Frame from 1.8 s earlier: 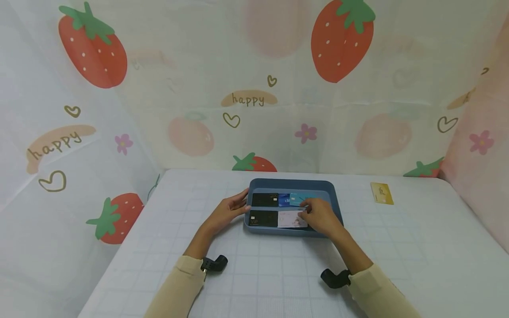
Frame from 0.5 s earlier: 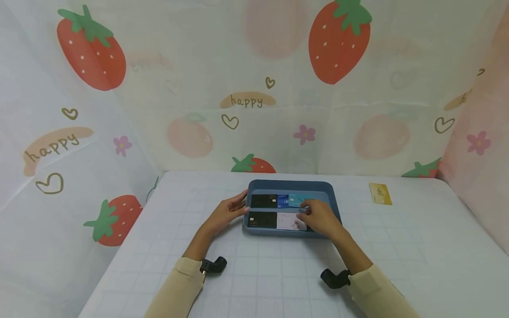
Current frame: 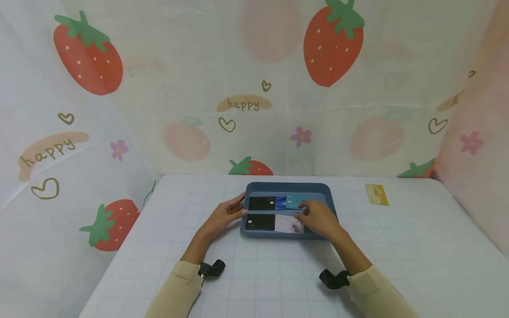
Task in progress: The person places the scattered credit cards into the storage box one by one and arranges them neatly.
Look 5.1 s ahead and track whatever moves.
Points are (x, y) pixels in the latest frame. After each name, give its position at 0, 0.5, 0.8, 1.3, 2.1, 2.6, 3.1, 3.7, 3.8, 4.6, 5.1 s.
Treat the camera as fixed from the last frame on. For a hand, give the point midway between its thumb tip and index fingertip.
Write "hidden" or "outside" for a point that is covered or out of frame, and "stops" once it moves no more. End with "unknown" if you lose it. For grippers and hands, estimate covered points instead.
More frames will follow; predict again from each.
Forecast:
right hand: (291, 209) (291, 206) (293, 202) (300, 195) (315, 184) (329, 179) (339, 176) (351, 176) (353, 176) (370, 186) (369, 193)

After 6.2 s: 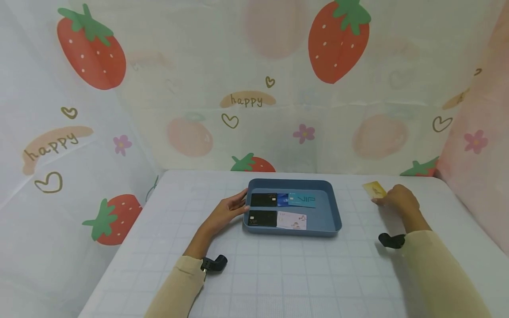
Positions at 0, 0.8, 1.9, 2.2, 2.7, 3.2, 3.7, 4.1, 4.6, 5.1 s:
gold card: (376, 192) (377, 194) (365, 189) (360, 188) (353, 193) (345, 195) (337, 199) (329, 202) (319, 210) (311, 217)
right hand: (372, 196) (376, 194) (361, 185) (357, 186) (350, 189) (344, 190) (337, 193) (329, 195) (318, 201) (311, 207)

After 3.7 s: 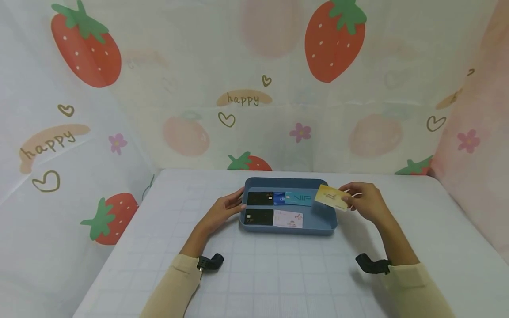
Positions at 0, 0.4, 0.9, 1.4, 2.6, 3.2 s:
gold card: (332, 198) (324, 201) (314, 208) (306, 216) (303, 218) (303, 218)
right hand: (332, 191) (325, 194) (314, 200) (307, 206) stops

